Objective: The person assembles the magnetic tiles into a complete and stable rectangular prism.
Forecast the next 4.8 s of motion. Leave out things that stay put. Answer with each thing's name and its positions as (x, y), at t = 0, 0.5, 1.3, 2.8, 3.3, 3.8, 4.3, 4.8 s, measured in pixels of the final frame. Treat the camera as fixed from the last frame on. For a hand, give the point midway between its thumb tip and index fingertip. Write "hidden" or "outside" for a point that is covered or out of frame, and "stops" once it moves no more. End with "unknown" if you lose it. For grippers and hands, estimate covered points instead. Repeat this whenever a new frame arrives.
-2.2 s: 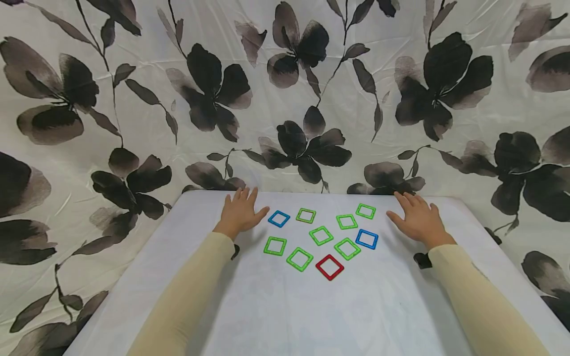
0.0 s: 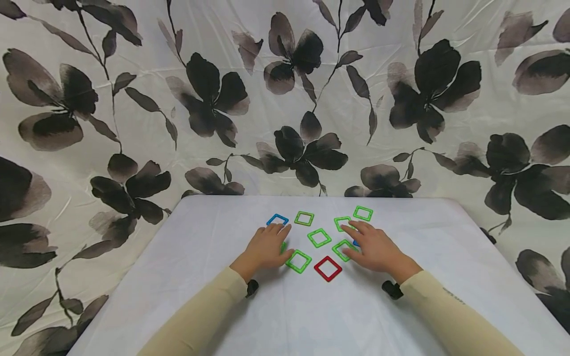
green square magnetic tile: (298, 261) (298, 261) (298, 261) (303, 263) (308, 264) (312, 265) stops
left hand: (284, 236) (287, 245) (295, 256) (299, 263) (302, 264) (305, 265) stops
right hand: (333, 237) (326, 245) (316, 256) (316, 268) (313, 267) stops

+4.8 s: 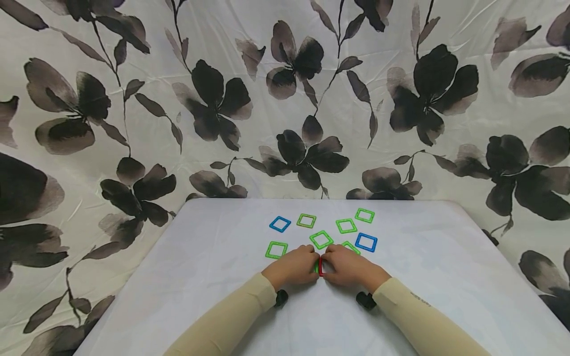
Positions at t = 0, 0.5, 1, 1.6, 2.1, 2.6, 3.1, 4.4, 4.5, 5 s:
green square magnetic tile: (277, 250) (277, 250) (277, 250) (277, 250) (282, 252) (281, 252) (281, 253) (287, 256) stops
left hand: (310, 267) (310, 268) (309, 267) (299, 257) (279, 250) (274, 252) (274, 253) (283, 255) stops

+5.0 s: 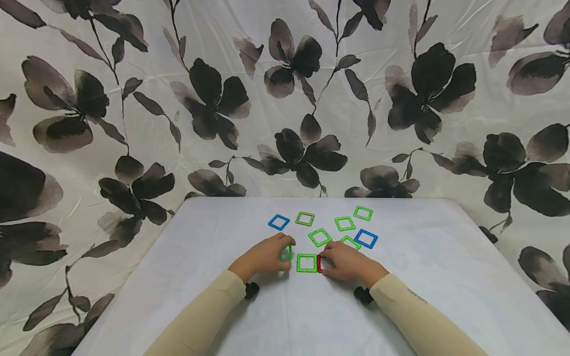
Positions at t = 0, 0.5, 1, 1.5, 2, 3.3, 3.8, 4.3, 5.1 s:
right hand: (312, 262) (312, 263) (312, 263) (311, 262) (311, 262) (320, 255) (329, 249) stops

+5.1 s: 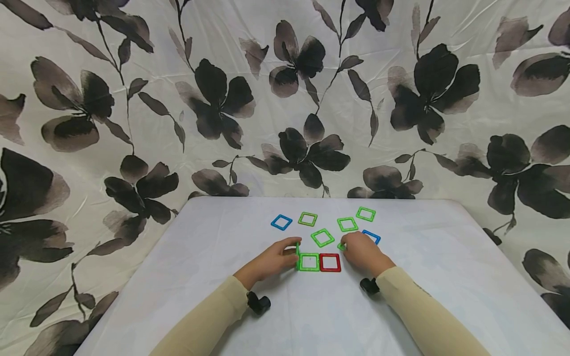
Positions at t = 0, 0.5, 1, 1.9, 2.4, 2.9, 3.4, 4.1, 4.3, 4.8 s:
green square magnetic tile: (343, 246) (344, 247) (345, 245) (330, 256) (323, 261) (315, 265) (312, 264) stops
right hand: (334, 248) (335, 248) (336, 243) (321, 248) (311, 255) (307, 258) (303, 257) stops

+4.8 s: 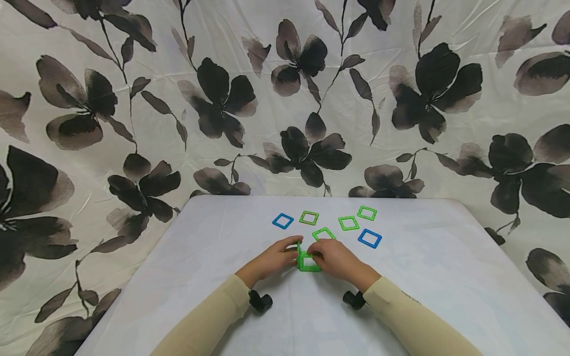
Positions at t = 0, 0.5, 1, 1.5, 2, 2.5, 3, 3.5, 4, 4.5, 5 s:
right hand: (301, 255) (301, 256) (301, 257) (302, 254) (314, 248) (329, 243) (344, 240) (351, 240) (354, 242) (356, 244) (358, 247)

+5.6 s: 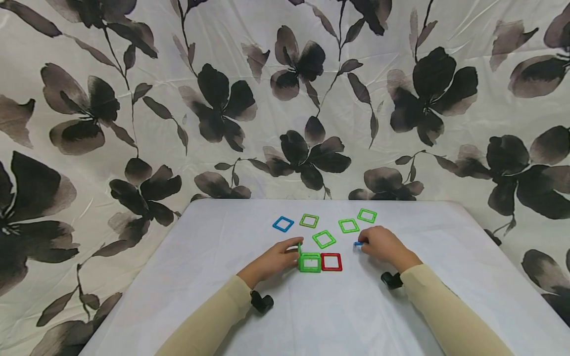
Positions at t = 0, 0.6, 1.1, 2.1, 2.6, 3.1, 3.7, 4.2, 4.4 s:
blue square magnetic tile: (359, 244) (356, 247) (351, 251) (338, 265) (336, 266) (333, 265) (329, 261) stops
right hand: (351, 245) (347, 243) (340, 248) (327, 260) (325, 259) (321, 259) stops

